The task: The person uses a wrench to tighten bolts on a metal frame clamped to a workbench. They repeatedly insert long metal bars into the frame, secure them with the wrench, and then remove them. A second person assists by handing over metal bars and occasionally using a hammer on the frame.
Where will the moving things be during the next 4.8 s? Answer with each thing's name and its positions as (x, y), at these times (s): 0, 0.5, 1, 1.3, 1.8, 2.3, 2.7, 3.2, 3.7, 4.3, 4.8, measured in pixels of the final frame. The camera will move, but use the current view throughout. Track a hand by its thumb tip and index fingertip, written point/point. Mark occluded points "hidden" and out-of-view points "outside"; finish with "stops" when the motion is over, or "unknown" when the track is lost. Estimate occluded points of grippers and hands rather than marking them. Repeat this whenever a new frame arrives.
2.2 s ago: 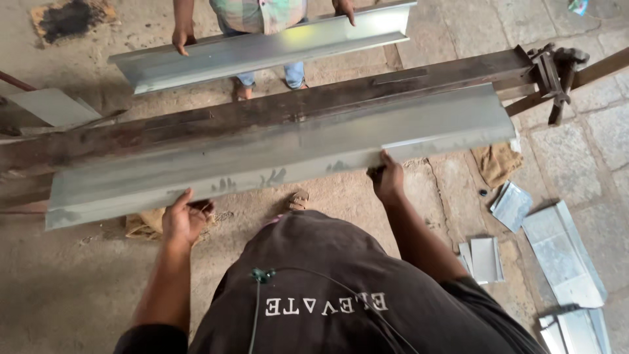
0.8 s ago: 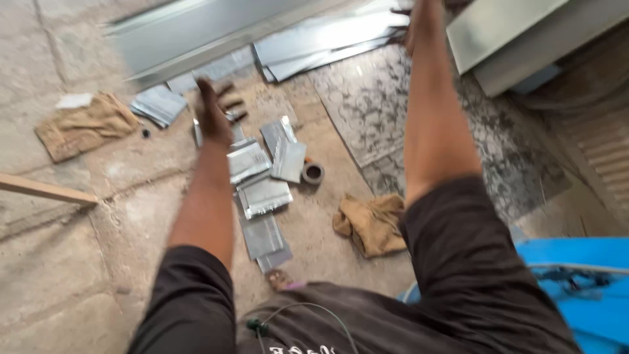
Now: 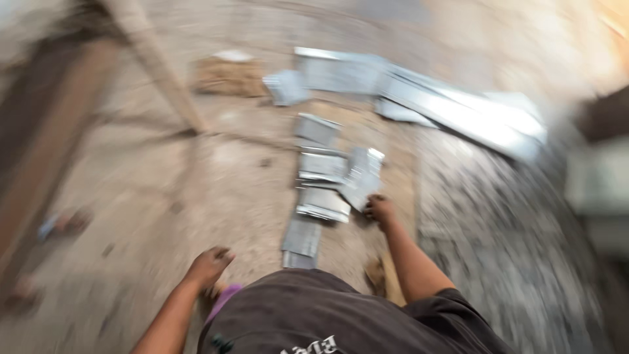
galvanized sheet metal channel: outside outside outside outside outside outside outside outside outside (2, 275) outside
dark steel clamping beam: outside outside outside outside outside outside outside (27, 293) (14, 265) stops
left hand: (234, 256)/(227, 249) (112, 278)/(121, 276) outside outside outside outside outside outside outside outside outside
right hand: (365, 192)/(364, 195) (222, 152)/(223, 152) (102, 139)/(109, 144) (92, 144)/(96, 150) (31, 142)/(51, 146) (32, 127)/(61, 130) (49, 128)/(76, 132) (77, 144)/(95, 142) (109, 191)/(100, 176) (78, 198)/(81, 185) outside

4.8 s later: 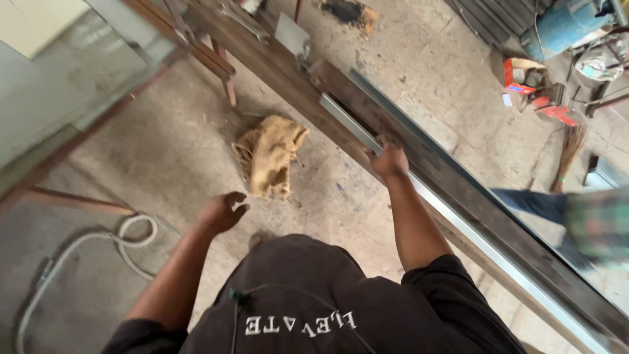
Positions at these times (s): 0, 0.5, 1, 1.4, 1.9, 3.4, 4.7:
galvanized sheet metal channel: (486, 202) (527, 150) stops
rusty bending bar with square tube handles: (167, 25) (167, 25) (167, 25) (167, 25) outside outside outside
left hand: (247, 206)/(243, 196) (189, 180)/(185, 173) (183, 93)/(182, 89) outside outside outside outside
right hand: (366, 149)/(379, 138) (377, 137)/(385, 140) (315, 61)/(322, 56) outside outside outside/(345, 2) (388, 17)/(390, 53)

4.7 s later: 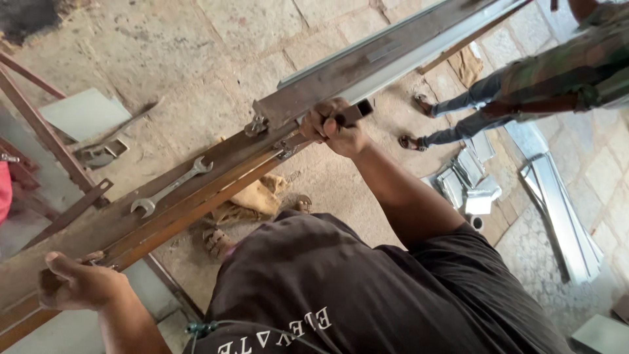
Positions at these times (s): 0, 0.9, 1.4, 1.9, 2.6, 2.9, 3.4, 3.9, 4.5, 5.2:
rusty bending bar with square tube handles: (98, 265) (237, 191) (366, 110) (437, 83) (481, 60) (474, 60) (441, 45) (441, 37) (440, 32) (438, 44)
steel clamp bolt with nut: (255, 127) (255, 127) (255, 127) (255, 127) (255, 127) (229, 149) (214, 147) (220, 147) (228, 154) (223, 147)
left hand: (53, 259)/(59, 272) (229, 169)/(233, 172) (237, 225)/(177, 219) (320, 133)/(300, 116) (321, 160)/(314, 152) (245, 162)/(226, 159) (204, 142)/(193, 128) (201, 135)/(203, 126) (213, 138)/(212, 124) (209, 133)/(211, 122)
right hand: (333, 129)/(335, 128) (486, 48)/(463, 64) unknown

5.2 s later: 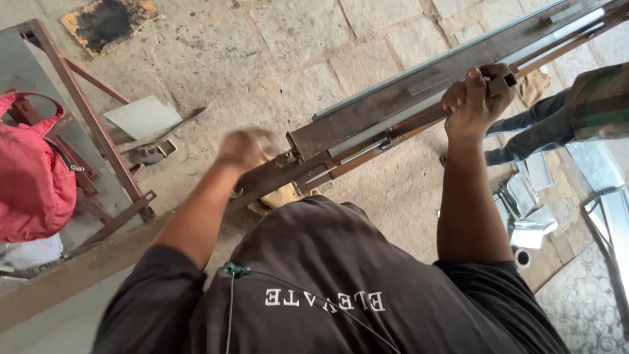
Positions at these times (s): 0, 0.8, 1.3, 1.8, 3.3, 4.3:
rusty bending bar with square tube handles: (513, 74) (536, 93) (542, 99) (535, 102) (531, 83) (525, 75)
steel clamp bolt with nut: (284, 158) (293, 179) (294, 183) (294, 181) (290, 171) (295, 160)
left hand: (274, 147)/(276, 136) (273, 165)/(270, 154) (276, 178)/(272, 160) (273, 167)/(265, 160) (273, 155)/(267, 140) (226, 160)/(221, 158)
right hand: (474, 75)/(481, 78) (444, 91)/(447, 100) (447, 95)/(447, 106) (449, 96)/(448, 106) (462, 80)/(461, 91) (480, 72)/(494, 71)

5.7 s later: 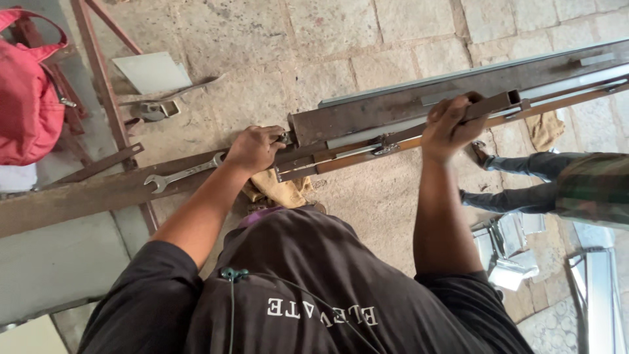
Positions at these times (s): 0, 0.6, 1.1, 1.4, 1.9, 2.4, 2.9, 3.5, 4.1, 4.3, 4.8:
rusty bending bar with square tube handles: (526, 108) (535, 82) (528, 80) (548, 97) (558, 120) (566, 122) (566, 120) (567, 121) (566, 115) stops
open-ended steel wrench: (187, 173) (187, 173) (187, 173) (212, 180) (228, 173) (297, 186) (250, 164) (279, 181) (300, 120) (296, 105) (282, 176)
steel clamp bolt with nut: (284, 138) (296, 146) (296, 146) (296, 146) (296, 146) (304, 152) (306, 152) (305, 151) (300, 145) stops
left hand: (280, 144)/(281, 135) (277, 150)/(268, 131) (273, 161)/(258, 145) (213, 182)/(202, 162) (222, 167)/(225, 168) (280, 177)/(280, 176) (240, 139)/(243, 141) (252, 175)/(252, 171) (287, 98)/(287, 101) (276, 82)/(277, 83) (260, 177)/(258, 176)
right hand: (458, 102)/(456, 103) (386, 146)/(415, 128) (385, 138)/(414, 122) (387, 138)/(416, 125) (388, 139)/(413, 125) (392, 142)/(413, 127) (393, 143)/(409, 134) (392, 142)/(410, 131) (393, 142)/(415, 131) stops

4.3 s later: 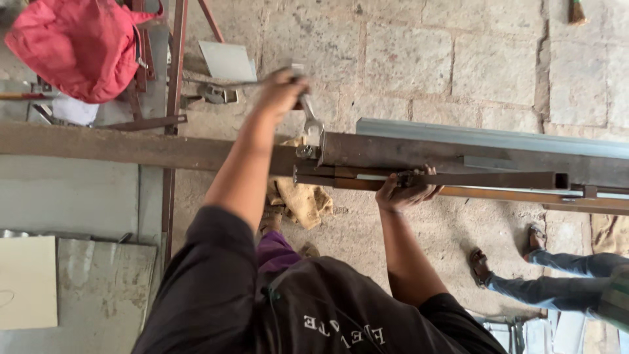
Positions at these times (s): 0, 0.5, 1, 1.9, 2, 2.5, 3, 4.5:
open-ended steel wrench: (305, 102) (273, 165) (269, 149) (273, 166) (278, 164) (312, 117) (276, 162) (273, 134)
steel clamp bolt with nut: (306, 151) (305, 149) (304, 150) (310, 152) (310, 150) (312, 153) (312, 152) (320, 157)
left hand: (301, 83)/(303, 85) (260, 166)/(259, 164) (260, 145)/(262, 145) (260, 163)/(257, 163) (264, 162)/(258, 161) (318, 103)/(316, 105) (260, 159)/(254, 158) (257, 128)/(259, 131)

